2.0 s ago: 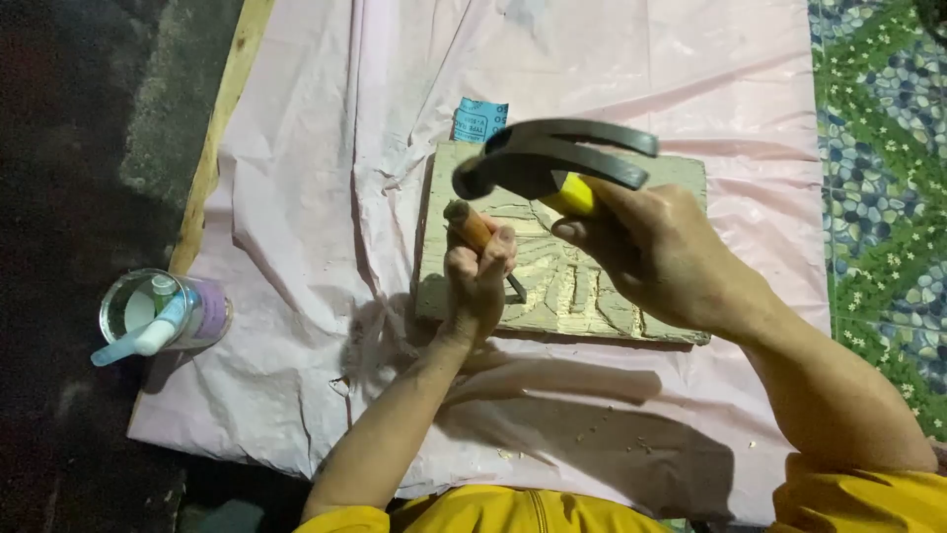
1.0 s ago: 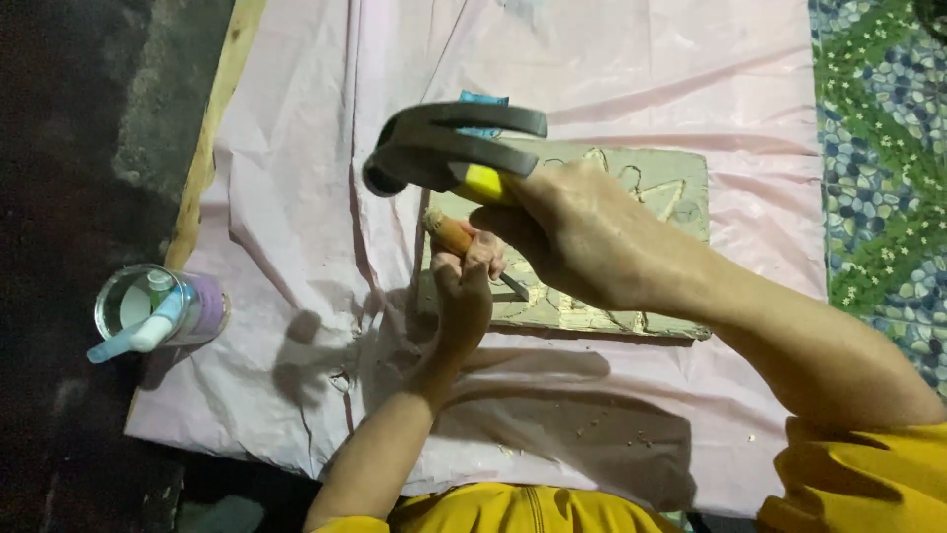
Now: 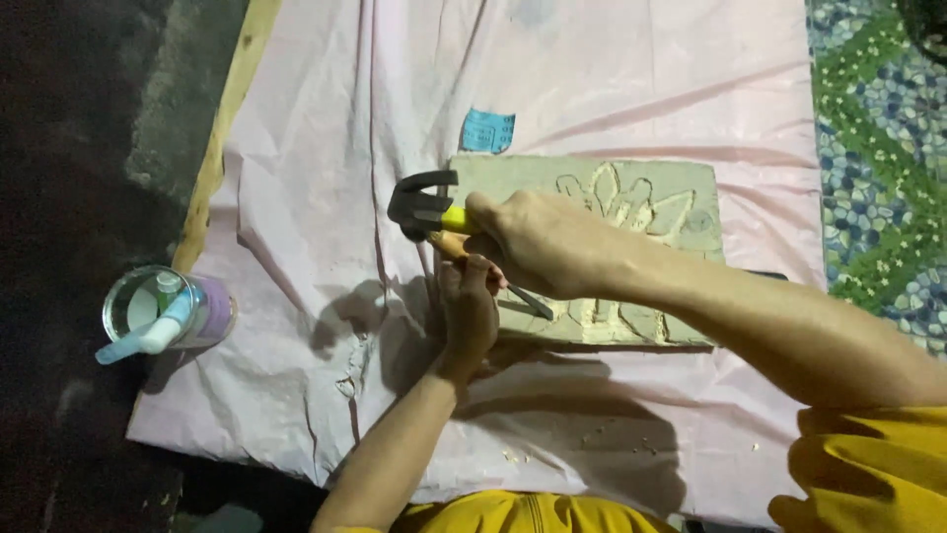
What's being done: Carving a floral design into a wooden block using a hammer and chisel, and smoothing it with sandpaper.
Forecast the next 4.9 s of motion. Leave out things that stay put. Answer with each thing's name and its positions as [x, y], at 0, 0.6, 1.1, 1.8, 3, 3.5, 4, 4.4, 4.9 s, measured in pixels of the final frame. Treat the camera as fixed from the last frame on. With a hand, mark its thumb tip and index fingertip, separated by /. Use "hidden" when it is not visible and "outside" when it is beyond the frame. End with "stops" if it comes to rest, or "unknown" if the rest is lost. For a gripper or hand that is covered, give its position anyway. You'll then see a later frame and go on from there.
claw hammer with yellow and black handle: [459, 219] [491, 216] [485, 222] [514, 211] [568, 201] [530, 219] [513, 221] [518, 217] [507, 224]
wooden-handled chisel: [481, 271] [489, 269] [488, 263] [485, 272] [487, 266] [498, 265] stops
left hand: [484, 258]/[487, 266] [494, 251]/[492, 259] [494, 261]/[496, 258] [479, 240]/[473, 236] [481, 232]/[473, 234] [502, 242]/[495, 241] [511, 260]/[504, 244] [516, 262]/[506, 246] [514, 270]/[519, 292]
right hand: [476, 239]/[478, 238] [506, 238]/[500, 231] [487, 242]/[490, 223] [533, 233]/[524, 225] [560, 228]/[563, 232] [535, 245]/[546, 260] [515, 248]/[538, 250] [518, 246]/[522, 235] [512, 250]/[516, 234]

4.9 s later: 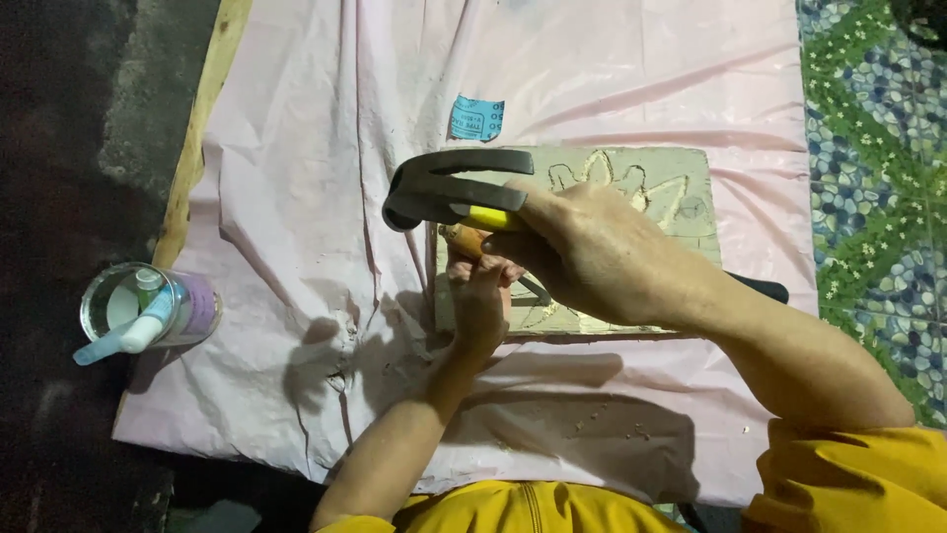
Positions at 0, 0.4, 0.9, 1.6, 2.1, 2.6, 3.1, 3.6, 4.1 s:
claw hammer with yellow and black handle: [490, 218] [480, 229] [483, 238] [500, 209] [662, 253] [663, 299] [667, 310] [675, 294] [675, 295]
wooden-handled chisel: [488, 259] [484, 262] [485, 263] [490, 258] [487, 250] [504, 289] [508, 290] [516, 308] [488, 315]
left hand: [499, 262]/[505, 284] [496, 256]/[493, 240] [486, 257]/[482, 244] [496, 241]/[486, 237] [536, 254]/[535, 236] [547, 307]/[544, 293] [550, 290]/[548, 277] [558, 324]/[575, 271] [534, 341]/[547, 299]
right hand: [495, 245]/[500, 228] [487, 253]/[468, 234] [500, 256]/[507, 247] [512, 229]/[496, 206] [638, 207]/[635, 221] [638, 233]/[632, 237] [646, 238]/[638, 238] [654, 226]/[644, 225] [652, 225]/[647, 227]

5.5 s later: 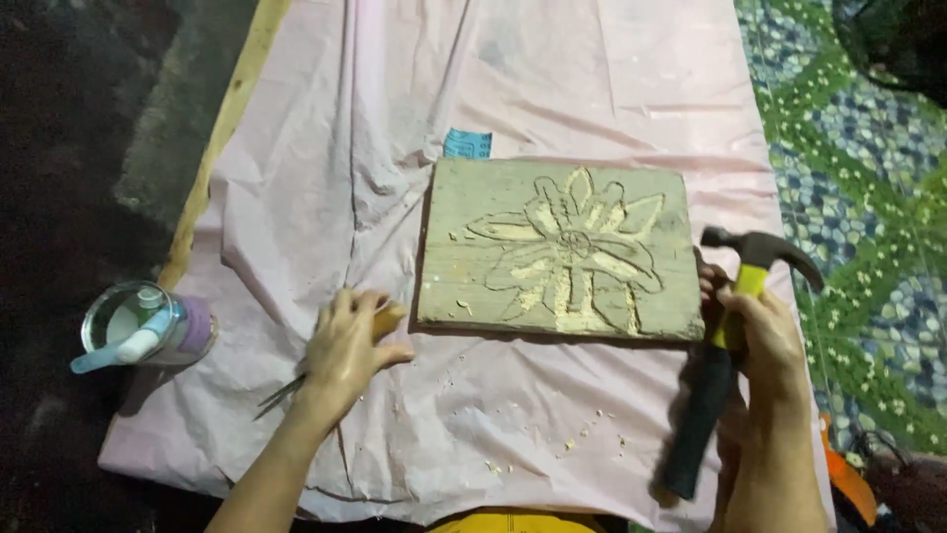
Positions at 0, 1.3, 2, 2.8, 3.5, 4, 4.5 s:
claw hammer with yellow and black handle: [728, 333] [769, 302] [735, 293] stops
wooden-handled chisel: [334, 360] hidden [361, 244] stops
small blue piece of sandpaper: [468, 145] [492, 149] [555, 247] [539, 295] [498, 300] [511, 299] [520, 300]
wooden block with carved flower: [559, 249] [559, 249] [559, 249] [526, 239] [528, 245] [533, 244] [547, 243]
left hand: [411, 356]/[383, 294] [476, 162]/[473, 138] [562, 270]/[559, 252] [486, 264]/[476, 254] [486, 271]/[480, 262] stops
right hand: [730, 299]/[720, 282] [749, 276]/[769, 285] [578, 280]/[579, 252] [556, 307]/[549, 293] [513, 310]/[514, 307] [525, 300]/[525, 302] [525, 306]/[526, 303]

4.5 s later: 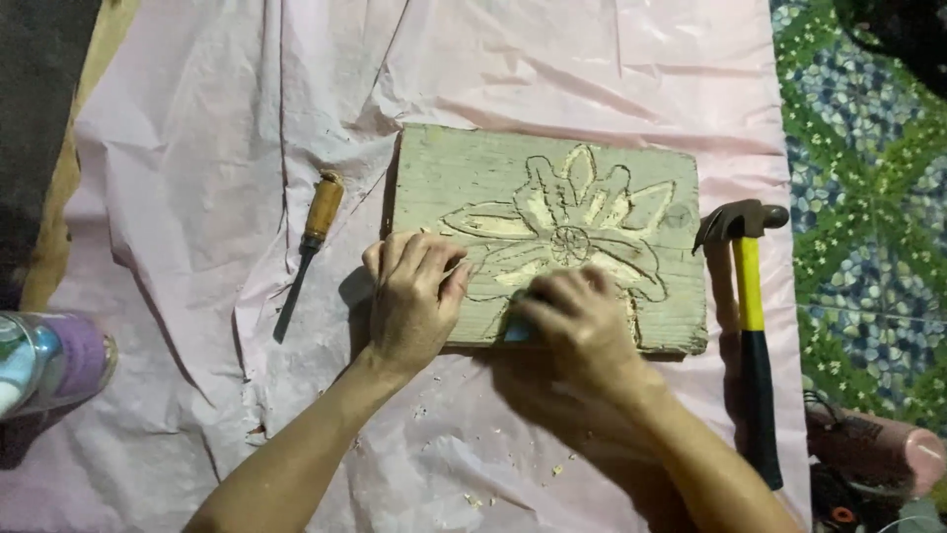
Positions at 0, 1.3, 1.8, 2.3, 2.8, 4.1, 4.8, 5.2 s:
small blue piece of sandpaper: [519, 329] [521, 331] [517, 334] [533, 354] [530, 320] [514, 341] [547, 302] [528, 316]
left hand: [470, 265]/[465, 256] [434, 239]/[412, 205] [438, 251]/[434, 230] stops
right hand: [510, 312]/[511, 308] [524, 316]/[515, 316] [514, 323]/[512, 314] [539, 340]/[532, 343] [534, 308]/[536, 304] [519, 331]/[516, 326] [552, 298]/[551, 287] [533, 308]/[539, 304]

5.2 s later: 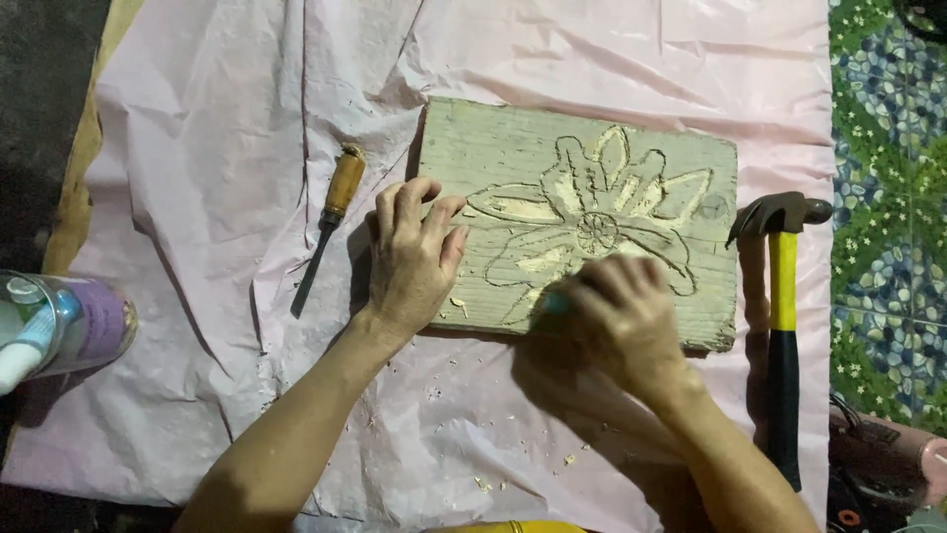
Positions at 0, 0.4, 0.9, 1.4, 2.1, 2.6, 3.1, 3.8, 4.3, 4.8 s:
small blue piece of sandpaper: [555, 302] [546, 314] [555, 299] [537, 312] [554, 319] [535, 312] [531, 340] [541, 317] [544, 317] [534, 310]
right hand: [561, 295]/[567, 290] [545, 306]/[551, 302] [565, 290]/[565, 285] [542, 296]/[543, 296] [555, 306]/[552, 303] [531, 298]/[531, 298] [520, 350]/[534, 325] [548, 309]/[548, 306] [545, 305]/[548, 303] [540, 298]/[537, 298]

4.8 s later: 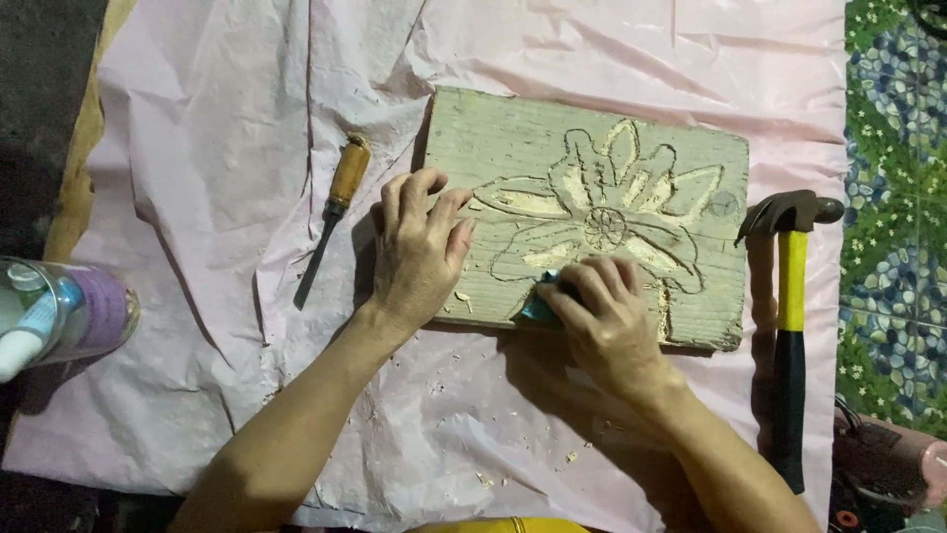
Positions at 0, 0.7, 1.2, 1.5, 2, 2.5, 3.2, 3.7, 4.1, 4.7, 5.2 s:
small blue piece of sandpaper: [539, 303] [539, 334] [538, 305] [548, 300] [542, 319] [536, 325] [558, 294] [547, 310] [552, 326] [541, 340] [546, 311]
right hand: [546, 291]/[542, 292] [532, 330]/[537, 316] [543, 294]/[541, 289] [557, 285]/[552, 284] [552, 307]/[550, 300] [529, 332]/[539, 314] [568, 283]/[567, 281] [551, 300]/[547, 303] [547, 320]/[548, 314] [525, 333]/[531, 332] [549, 305]/[543, 297]

